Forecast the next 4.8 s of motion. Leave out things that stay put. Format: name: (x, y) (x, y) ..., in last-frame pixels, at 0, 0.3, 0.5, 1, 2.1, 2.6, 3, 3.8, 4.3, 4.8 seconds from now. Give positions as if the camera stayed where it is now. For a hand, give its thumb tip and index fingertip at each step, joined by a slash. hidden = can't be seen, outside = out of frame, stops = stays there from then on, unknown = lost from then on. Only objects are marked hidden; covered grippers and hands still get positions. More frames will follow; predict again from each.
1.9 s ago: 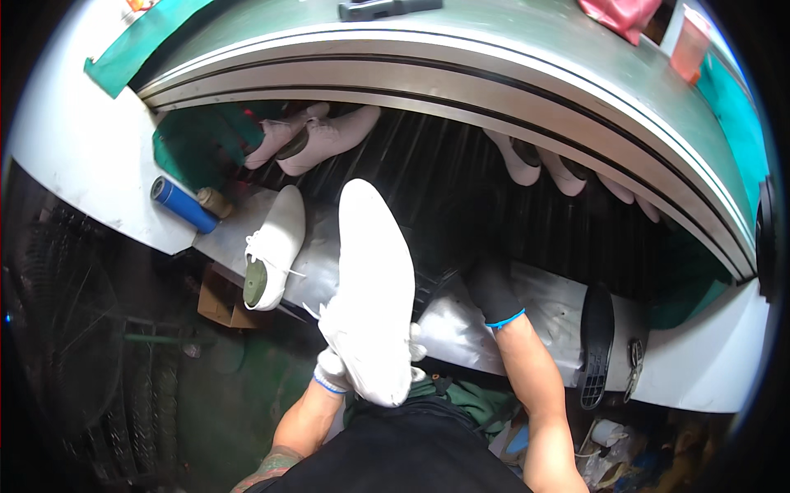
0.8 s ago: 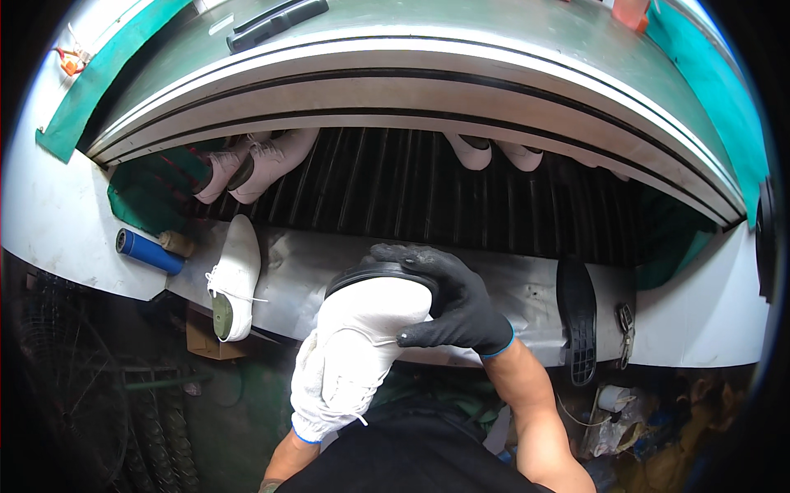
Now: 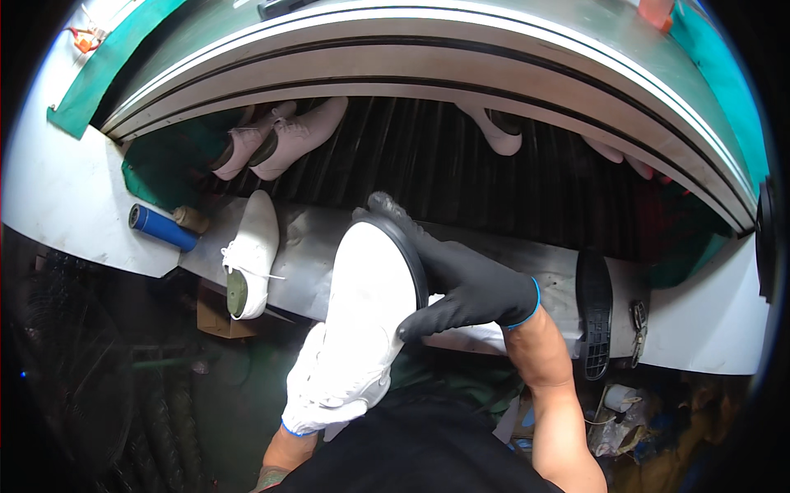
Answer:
white lace-up shoe: (364, 314) (349, 312) (352, 317) (381, 322) (445, 267) (382, 272) (389, 258) (368, 330) (348, 312) (397, 315)
black shoe sole: (410, 265) (388, 293) (390, 299) (421, 273) (404, 265) (312, 270) (353, 262) (315, 338) (315, 298) (361, 306)
left hand: (365, 400)/(331, 331) (341, 379)/(338, 322) (339, 382)/(360, 326) (374, 409)/(347, 326) (386, 373)/(388, 332) (283, 280)/(270, 204) (322, 263)/(335, 163) (318, 414)/(304, 278) (306, 377)/(301, 327) (366, 357)/(359, 327)
right hand: (401, 340)/(375, 202) (369, 340)/(378, 247) (383, 319)/(393, 253) (385, 303)/(402, 214) (451, 285)/(494, 160) (388, 295)/(379, 190) (397, 279)/(398, 180) (377, 361)/(356, 285) (377, 330)/(334, 302) (419, 360)/(396, 335)

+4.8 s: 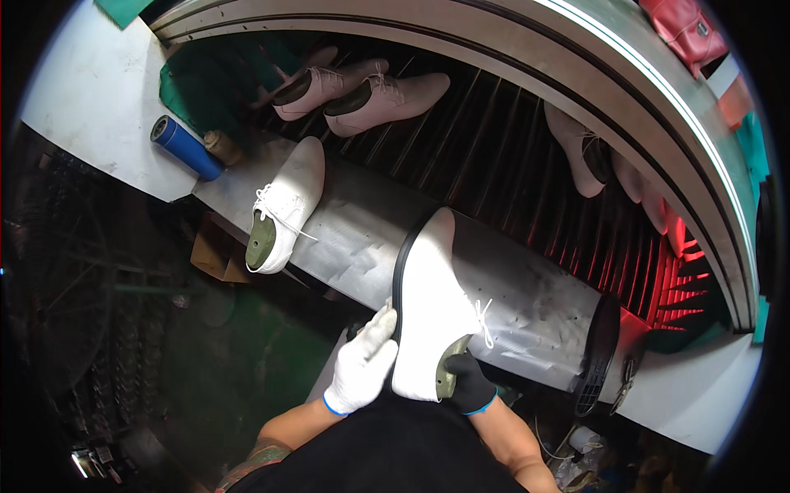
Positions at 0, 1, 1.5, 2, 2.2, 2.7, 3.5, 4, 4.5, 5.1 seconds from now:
white lace-up shoe: (434, 308) (455, 301) (462, 305) (401, 326) (403, 334) (418, 329) (531, 200) hidden hidden (564, 154)
black shoe sole: (399, 290) (409, 232) (408, 237) (442, 328) (438, 343) (450, 346) (507, 213) hidden hidden hidden
left hand: (392, 345)/(394, 312) (440, 298)/(434, 194) (430, 305)/(426, 193) (374, 351)/(404, 297) (374, 356)/(411, 309) (395, 345)/(407, 300) (395, 271)/(397, 258) (396, 276)/(397, 264) (397, 279)/(398, 263) (381, 171)/(368, 145)
right hand: (445, 359)/(421, 327) (453, 374)/(467, 313) (463, 364)/(477, 300) (460, 335)/(462, 310) (453, 295)/(448, 308) (465, 284)/(466, 260) (576, 277)/(566, 245) (513, 119)/(519, 111) (501, 108)/(511, 96) (492, 314)/(483, 301)

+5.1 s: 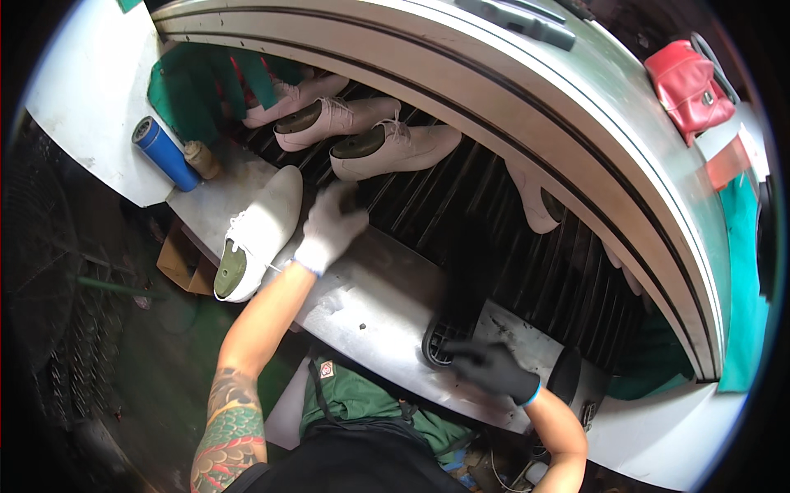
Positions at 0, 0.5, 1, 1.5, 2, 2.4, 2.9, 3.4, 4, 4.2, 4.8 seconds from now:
white lace-up shoe: (395, 150) (415, 164) (396, 228) (414, 315) (362, 332) (375, 352) (411, 363) (406, 361) (400, 359) (408, 365) (396, 353)
black shoe sole: (459, 296) (452, 292) (455, 289) (476, 303) (432, 293) (477, 318) (489, 321) (485, 317) (484, 320) (484, 323) (431, 334)
left hand: (359, 213)/(349, 184) (377, 197)/(381, 153) (340, 241)/(350, 212) (378, 365)/(370, 309) (328, 370)/(377, 360) (349, 397)/(334, 352) (356, 383)/(361, 347) (362, 393)/(358, 348) (361, 395)/(347, 347) (351, 375)/(359, 350) (351, 425)/(362, 350)
right hand: (455, 364)/(446, 351) (479, 281)/(485, 261) (476, 280)/(482, 262) (505, 275)/(512, 259) (472, 281)/(464, 259) (473, 352)/(497, 268) (462, 394)/(486, 293) (461, 399)/(479, 293) (459, 403)/(475, 294) (457, 404)/(472, 295) (395, 395)/(430, 296)

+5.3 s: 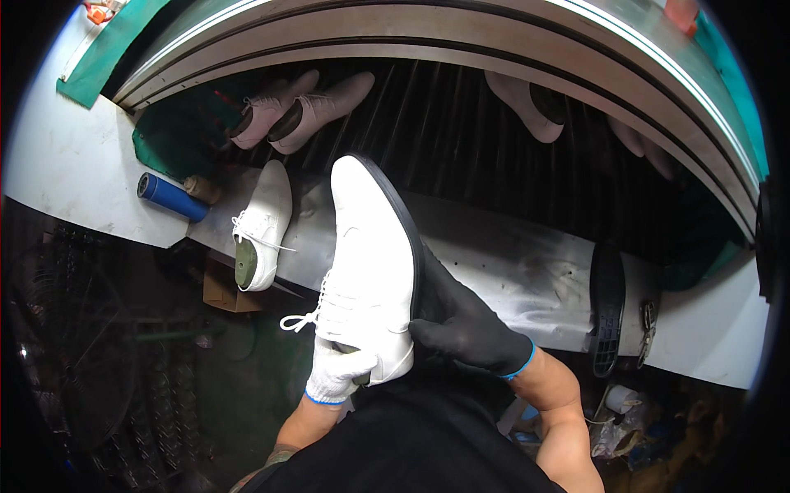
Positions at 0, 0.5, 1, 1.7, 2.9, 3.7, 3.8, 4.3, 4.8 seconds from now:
white lace-up shoe: (368, 271) (379, 286) (453, 271) (432, 257) (409, 278) (412, 310) (412, 309) (399, 268) (357, 296)
black shoe sole: (415, 259) (443, 254) (424, 249) (345, 261) (371, 283) (378, 315) (378, 313) (332, 213) (342, 248)
left hand: (377, 361)/(366, 291) (361, 389)/(344, 301) (415, 372)/(427, 324) (297, 262)/(305, 184) (357, 357)/(341, 290) (367, 227)/(369, 210) (356, 228)/(352, 210) (350, 270)/(337, 176) (300, 296)/(295, 223)
right hand: (407, 316)/(407, 242) (435, 332)/(438, 188) (511, 244)/(494, 204) (420, 294)/(454, 186) (418, 318)/(406, 281) (433, 369)/(412, 333) (432, 367)/(413, 328) (432, 339)/(428, 271) (403, 349)/(374, 300)

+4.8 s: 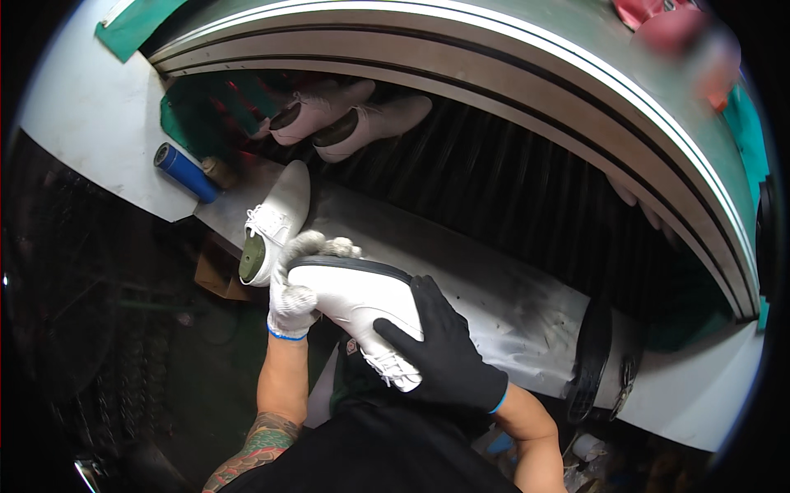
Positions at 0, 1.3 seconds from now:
white lace-up shoe: (364, 314) (456, 287)
black shoe sole: (358, 265) (424, 302)
left hand: (311, 305)/(318, 233) (380, 283)/(367, 251)
right hand: (395, 370)/(379, 320) (487, 352)/(463, 309)

